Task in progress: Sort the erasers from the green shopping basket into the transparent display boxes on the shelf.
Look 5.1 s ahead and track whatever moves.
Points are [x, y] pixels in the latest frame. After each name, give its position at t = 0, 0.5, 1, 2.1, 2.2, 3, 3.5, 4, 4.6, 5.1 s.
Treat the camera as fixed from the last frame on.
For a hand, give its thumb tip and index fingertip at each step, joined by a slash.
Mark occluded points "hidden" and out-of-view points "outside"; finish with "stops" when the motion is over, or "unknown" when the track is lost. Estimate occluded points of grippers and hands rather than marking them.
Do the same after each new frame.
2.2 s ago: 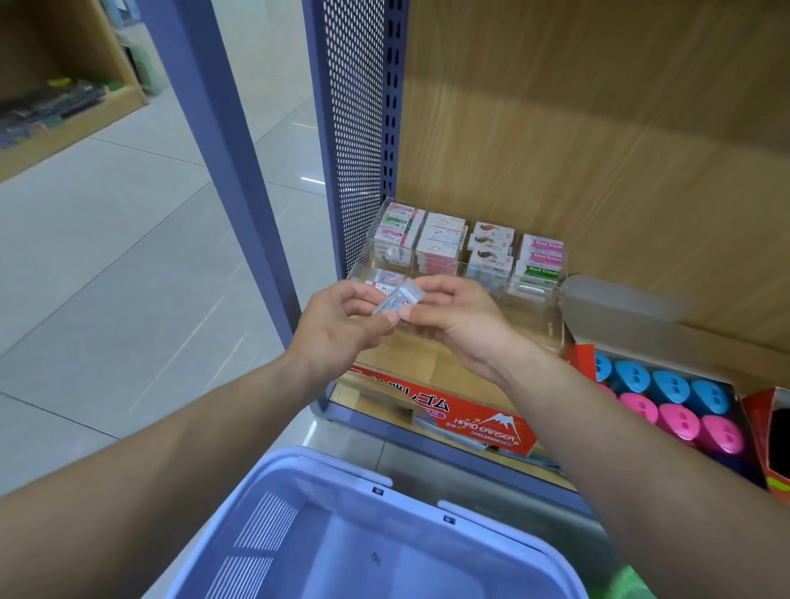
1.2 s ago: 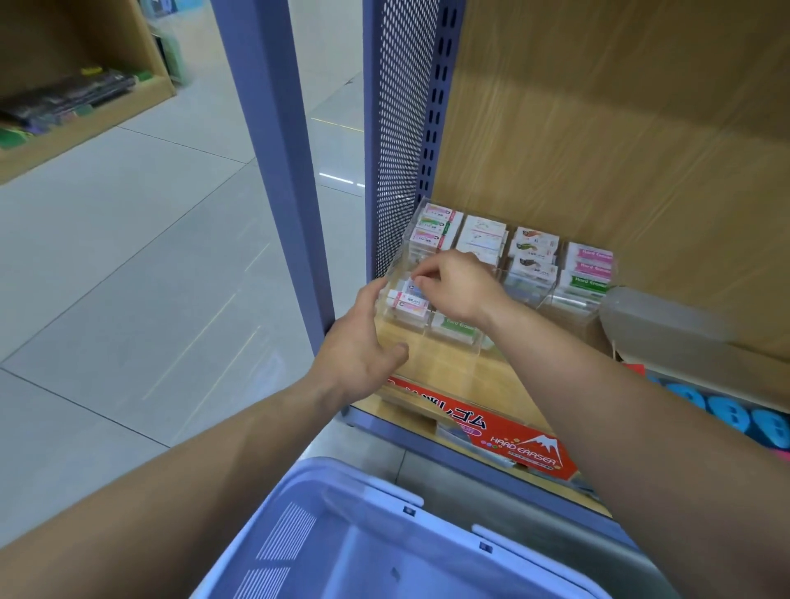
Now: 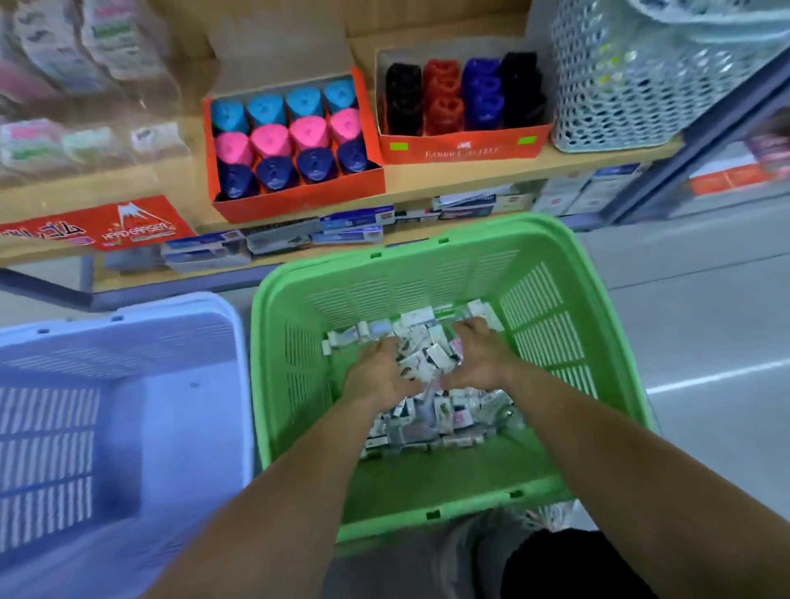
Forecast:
handful of white wrapped erasers: [427, 354] [431, 357] [432, 361] [382, 358] [378, 358] [300, 311] outside outside outside outside
white and pale green eraser: hidden hidden hidden hidden [435, 341] [371, 300] [16, 340] outside [129, 280] outside
left hand: [425, 385]/[396, 336] [432, 385]/[415, 342] [440, 394]/[421, 355] [411, 361]/[367, 356] [406, 361]/[361, 354] [345, 281]/[349, 286] outside outside [20, 263]/[21, 245] outside
right hand: [435, 388]/[455, 319] [431, 387]/[454, 322] [434, 395]/[451, 323] [427, 359]/[451, 335] [425, 357]/[448, 326] [346, 298]/[344, 286] outside outside [125, 257]/[111, 223] [22, 151]/[19, 131]

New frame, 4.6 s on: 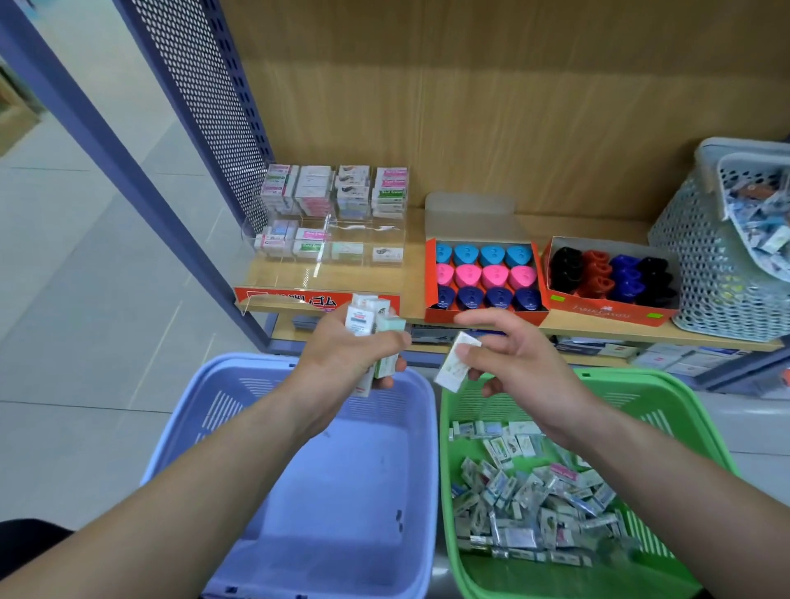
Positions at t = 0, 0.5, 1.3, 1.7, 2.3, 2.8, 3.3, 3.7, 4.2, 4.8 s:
handful of white wrapped erasers: [367, 331] [264, 281] [247, 240] [243, 242] [251, 230] [253, 247] [255, 246] [251, 244] [258, 241] [247, 228]
white and pale green eraser: [458, 362] [385, 272] [342, 234] stops
green-edged white eraser: [389, 346] [290, 306] [273, 254] [272, 251] [298, 229] [368, 230] [342, 218] stops
white eraser with feather picture: hidden hidden hidden hidden hidden hidden [281, 249] [278, 249] [287, 245] [311, 232]
left hand: [407, 338]/[394, 325] [301, 296]/[299, 285] [282, 237]/[276, 227] [285, 239]/[278, 228] [294, 242]/[287, 218] [288, 252]/[279, 236] [289, 254]/[284, 242] [285, 252]/[279, 235] [296, 254]/[294, 235] [291, 230]/[283, 219]
right hand: [459, 348]/[453, 327] [394, 273]/[397, 263] [348, 226]/[347, 229] [329, 211]/[322, 212] [306, 218]/[304, 213] [365, 228]/[356, 213] [350, 210]/[351, 206] [353, 206]/[357, 202] [291, 235]/[282, 227] [317, 228]/[310, 215]

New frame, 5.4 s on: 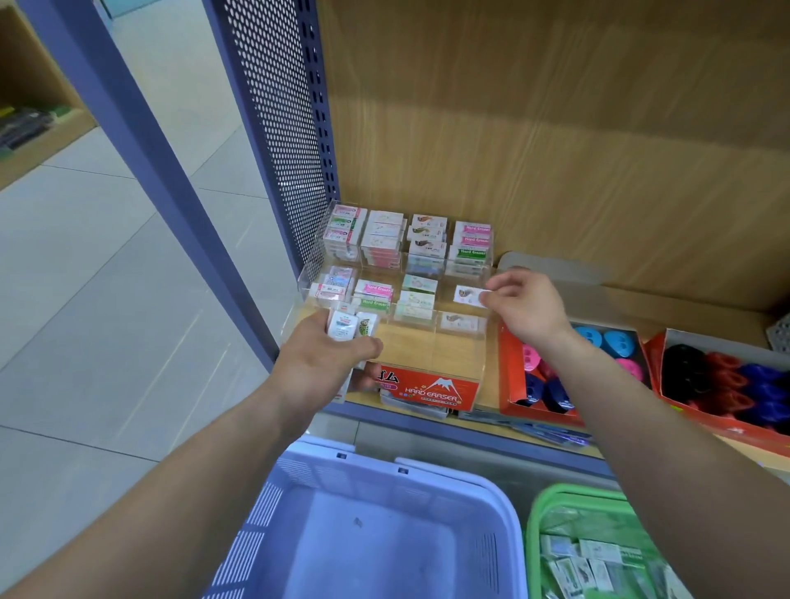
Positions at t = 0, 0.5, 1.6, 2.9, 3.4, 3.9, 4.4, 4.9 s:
handful of white wrapped erasers: [346, 329] [360, 331] [364, 341] [372, 336] [389, 341] [391, 338] [381, 336] [380, 336]
white eraser with feather picture: [472, 296] [458, 306] [461, 308] [461, 308] hidden hidden hidden hidden
white eraser with feather picture: [367, 326] [383, 335] [490, 344] [463, 293] stops
white eraser with feather picture: hidden hidden hidden hidden [407, 339] [453, 346] [459, 325] [454, 311]
left hand: [379, 344]/[373, 327] [396, 348]/[390, 336] [399, 376]/[388, 347] [397, 340]/[390, 335] [421, 343]/[419, 338] [406, 359]/[412, 337] [398, 349]/[398, 336] [398, 345]/[395, 337]
right hand: [482, 294]/[486, 289] [470, 289]/[466, 298] [481, 339]/[481, 327] [478, 284]/[470, 279] [415, 363]/[422, 338] [461, 342]/[455, 328] [475, 335]/[475, 317] [468, 298]/[460, 303]

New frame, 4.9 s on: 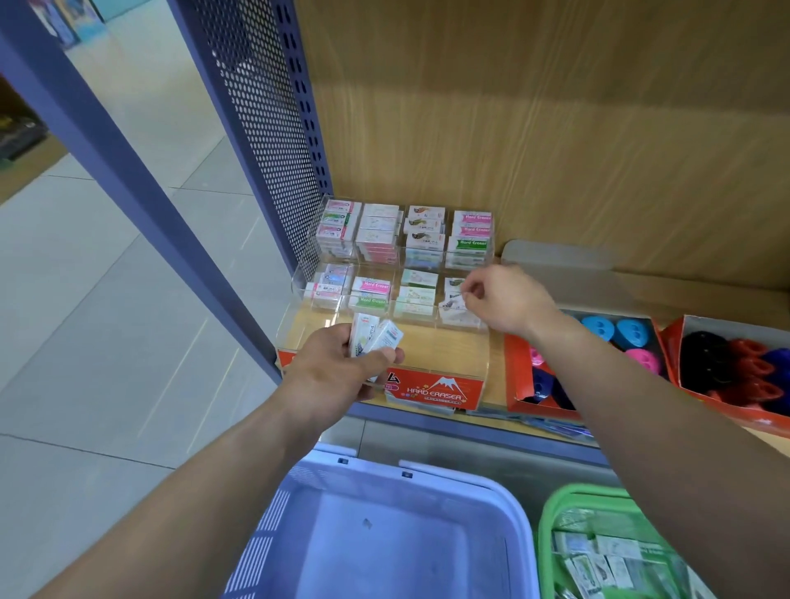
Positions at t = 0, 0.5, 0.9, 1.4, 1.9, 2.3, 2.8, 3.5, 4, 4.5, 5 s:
white eraser with blue band: [385, 338] [404, 339] [425, 348] [431, 333] [440, 332] [458, 359] [438, 287] [329, 264] stops
white eraser with dark feather picture: [363, 333] [372, 339] [377, 344] [367, 328] [382, 327] [377, 342] [327, 340] [285, 333] [289, 328] [282, 320] [303, 322]
left hand: [392, 347]/[390, 338] [412, 361]/[403, 339] [415, 358]/[405, 339] [403, 342]/[394, 322] [414, 342]/[407, 328] [394, 356]/[397, 348] [333, 354]/[335, 340] [292, 344]/[296, 331] [305, 340]/[306, 325] [287, 337]/[287, 315] [296, 334]/[291, 305]
right hand: [469, 292]/[461, 297] [419, 332]/[407, 320] [436, 342]/[426, 317] [449, 330]/[440, 310] [449, 351]/[451, 312] [471, 366]/[466, 346] [448, 286]/[452, 278] [331, 254]/[328, 254] [346, 257]/[341, 263] [331, 271]/[324, 258] [325, 327]/[326, 312]

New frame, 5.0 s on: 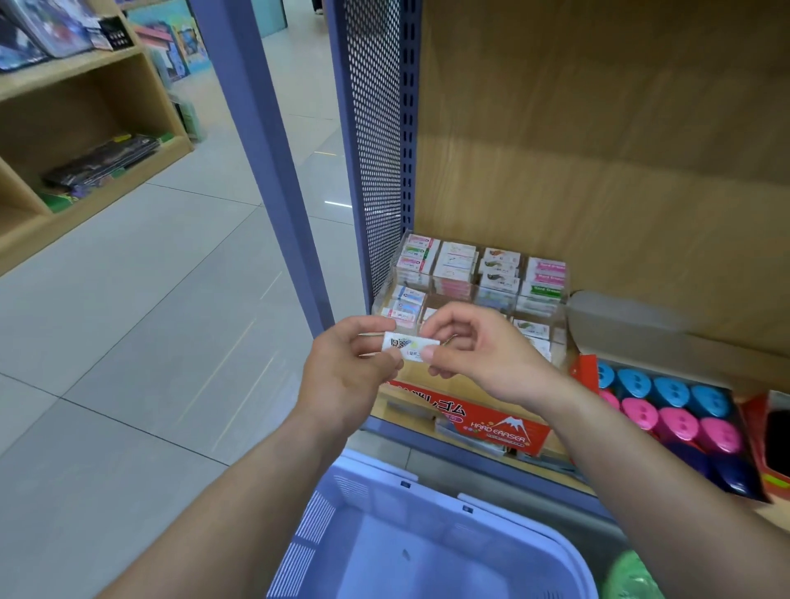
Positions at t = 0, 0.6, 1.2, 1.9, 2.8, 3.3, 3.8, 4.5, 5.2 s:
white eraser with dark feather picture: [410, 347] [532, 325] [528, 336] [535, 333] stops
left hand: [394, 356]/[393, 330] [468, 391]/[460, 353] [473, 389]/[465, 361] outside outside outside outside outside outside
right hand: [421, 353]/[424, 340] [545, 318]/[539, 313] [543, 326]/[536, 331] outside outside outside outside outside outside

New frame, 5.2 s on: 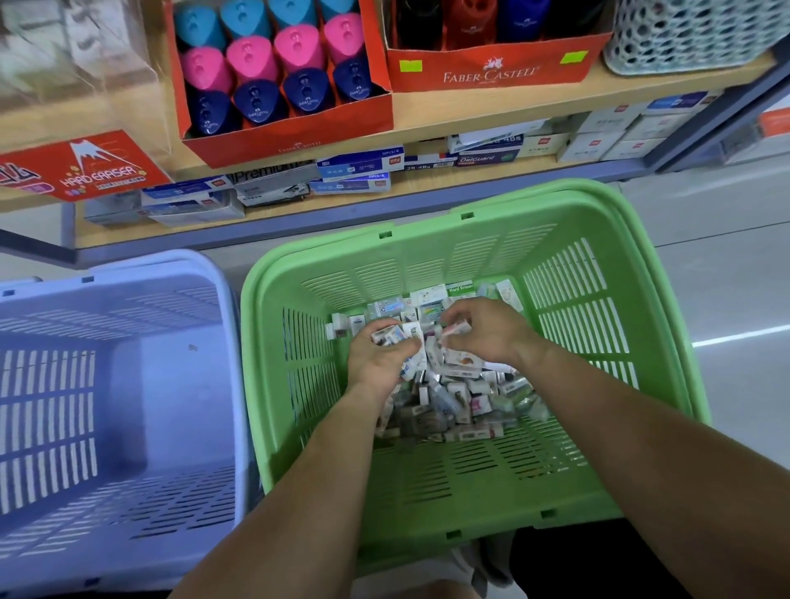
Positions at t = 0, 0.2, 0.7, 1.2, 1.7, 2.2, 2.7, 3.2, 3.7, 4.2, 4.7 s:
handful of blue and white wrapped erasers: [405, 343] [406, 325] [233, 313] outside outside outside outside outside outside outside outside
white eraser with feather picture: hidden hidden [291, 303] outside outside outside outside outside outside outside hidden
white eraser with orange feather picture: hidden hidden [302, 355] [12, 383] outside outside outside outside outside outside outside
left hand: [423, 339]/[403, 319] [433, 320]/[409, 300] [283, 307]/[271, 258] [15, 384]/outside outside outside outside outside outside outside outside
right hand: [442, 340]/[441, 319] [435, 307]/[430, 301] [315, 272]/[317, 278] [44, 323]/[29, 303] outside [6, 17]/outside outside outside outside outside outside

